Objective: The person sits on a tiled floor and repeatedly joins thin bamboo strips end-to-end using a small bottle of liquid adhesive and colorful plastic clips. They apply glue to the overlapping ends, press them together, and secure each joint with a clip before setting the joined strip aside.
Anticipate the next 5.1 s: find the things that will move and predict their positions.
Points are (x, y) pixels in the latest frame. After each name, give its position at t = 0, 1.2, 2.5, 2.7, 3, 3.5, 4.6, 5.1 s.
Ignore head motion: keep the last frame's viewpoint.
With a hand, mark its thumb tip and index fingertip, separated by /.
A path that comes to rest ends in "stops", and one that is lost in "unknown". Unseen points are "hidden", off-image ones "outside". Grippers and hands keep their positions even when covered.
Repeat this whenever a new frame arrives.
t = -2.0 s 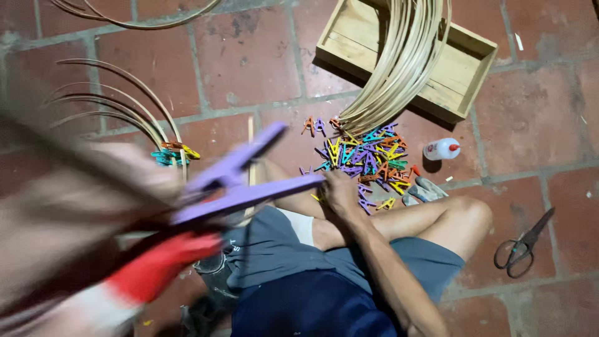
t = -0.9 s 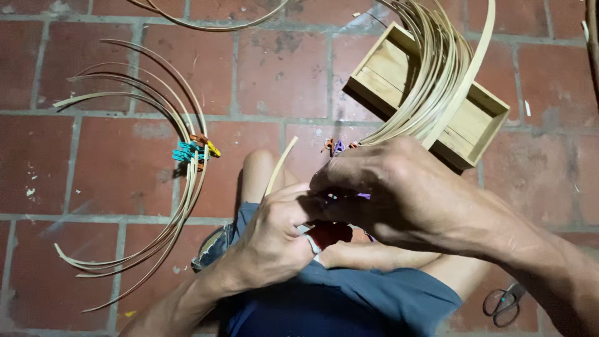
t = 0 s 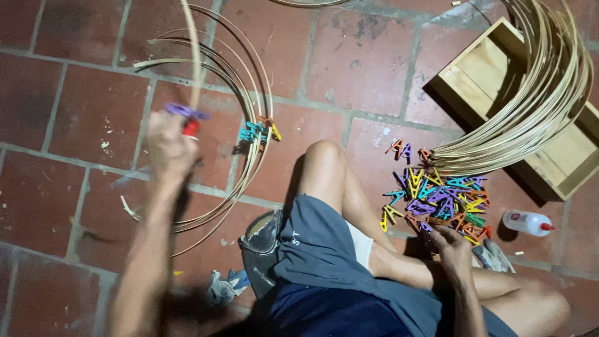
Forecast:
thin bamboo strip: hidden (558, 167) (493, 132) (500, 126) (594, 113) outside (490, 105) (489, 127)
thin bamboo strip: hidden (535, 172) (397, 141) (393, 143) (420, 230) (445, 202) (454, 201) (433, 197)
purple plastic clip: (176, 110) (265, 154) stops
left hand: (185, 125)/(194, 120) (279, 173)/(283, 164) outside outside (392, 167)/(426, 150) (435, 242)/(457, 207) (445, 274)/(457, 234) (439, 274)/(448, 241)
right hand: (434, 231)/(435, 225) (496, 169)/(495, 168) (407, 255)/(405, 247) (437, 244)/(435, 230) (566, 150)/(545, 137) outside (484, 262)/(474, 212) (470, 258)/(458, 210)

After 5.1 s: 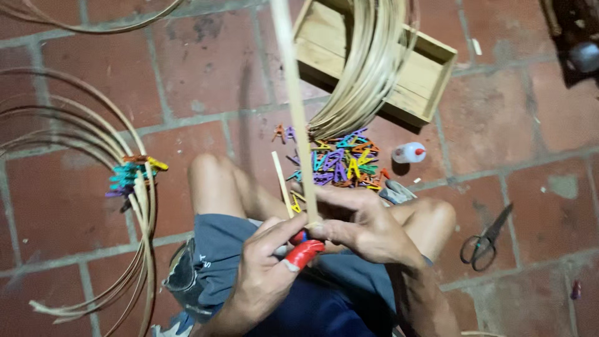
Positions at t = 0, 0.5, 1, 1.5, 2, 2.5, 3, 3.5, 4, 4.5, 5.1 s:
small glue bottle with red cap: (408, 153) (408, 153) (402, 159) (345, 210) (319, 206) (344, 199) (422, 155) stops
thin bamboo strip: (295, 103) (287, 103) (258, 97) (279, 114) (287, 116) (289, 115) (273, 125) (260, 129) (305, 123) (335, 124) (294, 126)
thin bamboo strip: (282, 183) (274, 186) (256, 187) (252, 185) (253, 188) (256, 188) (273, 189) (293, 198) (277, 191) (278, 194) (286, 185)
purple plastic clip: hidden hidden hidden hidden hidden hidden hidden hidden (342, 198) (337, 245) (321, 217)
left hand: (308, 252)/(307, 218) (303, 232)/(300, 200) (287, 232)/(285, 195) (299, 234)/(292, 195) (303, 238)/(297, 197) (305, 240)/(298, 201) (281, 248)/(285, 210) (289, 252)/(276, 212) (303, 256)/(302, 221) (314, 271)/(313, 235) (285, 250)/(288, 216)
right hand: (312, 230)/(297, 189) (406, 169)/(426, 172) (398, 152)/(420, 146) (405, 234)/(414, 173) (390, 220)/(372, 173) (383, 217)/(372, 173) (412, 158)/(433, 149) (375, 190)/(380, 189) (349, 200)/(344, 189) (355, 254)/(343, 230) (362, 183)/(362, 188)

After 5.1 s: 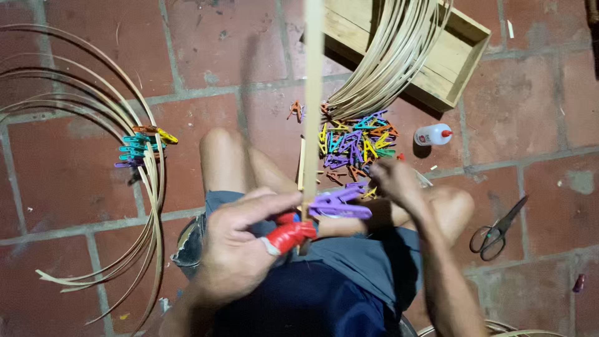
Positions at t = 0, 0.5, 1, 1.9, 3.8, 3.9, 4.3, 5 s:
thin bamboo strip: (314, 103) (343, 91) (373, 91) (412, 67) hidden hidden hidden hidden
thin bamboo strip: (301, 167) (299, 176) (293, 179) (282, 173) hidden hidden hidden hidden
thin bamboo strip: hidden hidden hidden hidden (441, 53) (439, 52) (441, 55) (458, 69)
purple plastic clip: (337, 203) (349, 216) (358, 225) (367, 266) hidden hidden hidden hidden
purple plastic clip: hidden hidden (419, 188) (305, 204) hidden hidden (141, 200) (141, 200)
left hand: (297, 236)/(301, 200) (310, 240)/(314, 203) (324, 243)/(328, 219) (312, 260)/(317, 246) unknown
right hand: (373, 169)/(372, 174) (353, 192)/(361, 194) (431, 202)/(430, 167) (280, 235)/(260, 200) (405, 92)/(403, 98) (404, 91)/(403, 96) (413, 89)/(412, 92) (406, 94)/(413, 91)

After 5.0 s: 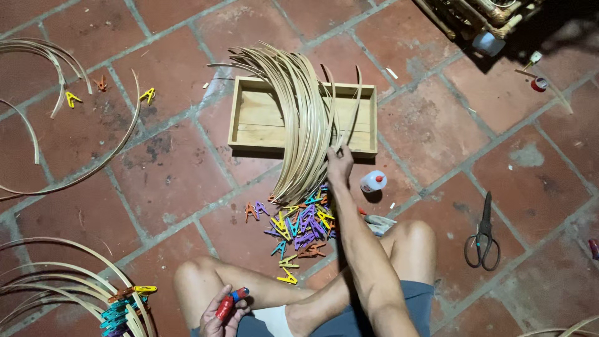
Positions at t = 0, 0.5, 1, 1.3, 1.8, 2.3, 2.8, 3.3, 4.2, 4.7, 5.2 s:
thin bamboo strip: (356, 112) (329, 102) (337, 98) (371, 72) (282, 137) (326, 117) (263, 155) (269, 139) (196, 191) (203, 177) (196, 187)
thin bamboo strip: hidden hidden hidden (373, 50) (253, 174) outside (222, 273) (226, 269) (225, 241) (230, 238) (225, 239)
left hand: (220, 307)/(230, 280) (222, 309)/(232, 281) (221, 308)/(234, 277) (226, 287)/(237, 266) (178, 152)/(198, 139) (190, 259)/(190, 221) (256, 296)/(250, 261) (263, 286)/(253, 258) (262, 288)/(247, 255) (262, 283)/(250, 254) (261, 273)/(244, 245)
right hand: (328, 147)/(334, 141) (321, 143)/(326, 144) (325, 135)/(326, 137) (340, 133)/(337, 129) (314, 249)/(310, 250) (326, 145)/(323, 156) (256, 105)/(249, 114) (252, 199)/(235, 175) (242, 273)/(214, 237) (368, 169)/(384, 162) (361, 200)/(369, 193)

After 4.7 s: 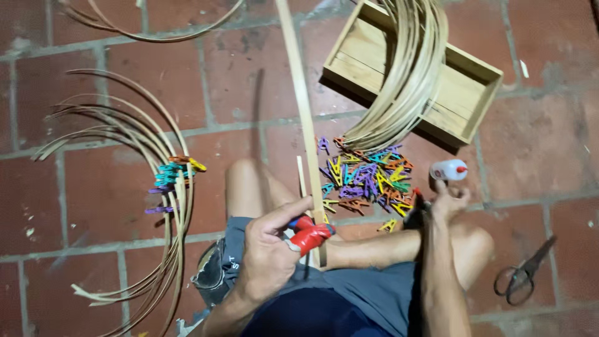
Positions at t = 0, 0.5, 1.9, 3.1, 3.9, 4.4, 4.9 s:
small glue bottle with red cap: (448, 170) (448, 170) (448, 170) (422, 211) (422, 212) (445, 187) (449, 171)
thin bamboo strip: (303, 108) (291, 115) (287, 116) (325, 119) (338, 121) (335, 119) (303, 118)
thin bamboo strip: (302, 180) (296, 178) (295, 193) (297, 190) (296, 193) (296, 192) (305, 186)
left hand: (318, 235)/(314, 203) (320, 225)/(311, 192) (323, 239)/(322, 214) (345, 236)/(341, 204) (348, 236)/(345, 202) (346, 234)/(345, 200) (321, 238)/(315, 207)
right hand: (437, 173)/(458, 173) (422, 201)/(434, 197) (330, 247)/(340, 240) (418, 223)/(431, 193) (426, 215)/(415, 191) (429, 199)/(456, 164) (439, 169)/(463, 165)

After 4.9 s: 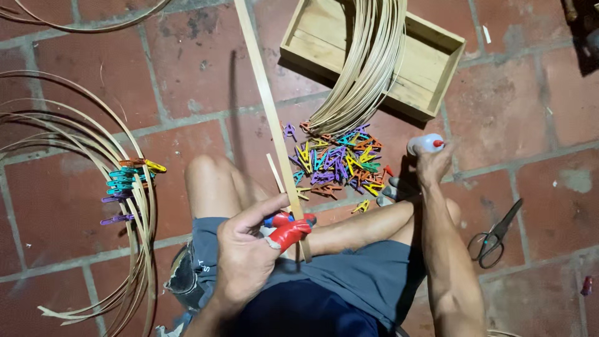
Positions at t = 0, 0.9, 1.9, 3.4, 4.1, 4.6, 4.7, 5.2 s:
thin bamboo strip: (268, 103) (328, 109) (289, 115) (342, 109) (345, 85) (255, 92) (53, 123) (38, 161)
thin bamboo strip: (276, 176) (272, 188) (278, 181) (271, 188) (267, 182) (249, 200) (212, 268) outside
yellow plastic clip: (361, 206) (360, 217) (321, 205) (349, 227) (350, 252) (288, 219) (191, 218) (89, 219)
orange plastic clip: hidden hidden hidden (405, 164) (300, 199) (220, 226) (56, 266) (61, 229)
left hand: (296, 228)/(289, 197) (322, 244)/(325, 214) (288, 236)/(292, 206) (318, 251)/(320, 233) (307, 264)/(311, 248) (249, 255)/(254, 242) (190, 259)/(193, 246) (79, 240)/(73, 237)
right hand: (417, 143)/(439, 138) (380, 225)/(373, 202) (378, 166)/(375, 158) (407, 164)/(406, 148) (259, 255)/(249, 208) (393, 155)/(387, 143) (375, 163)/(371, 156) (355, 189)/(355, 184)

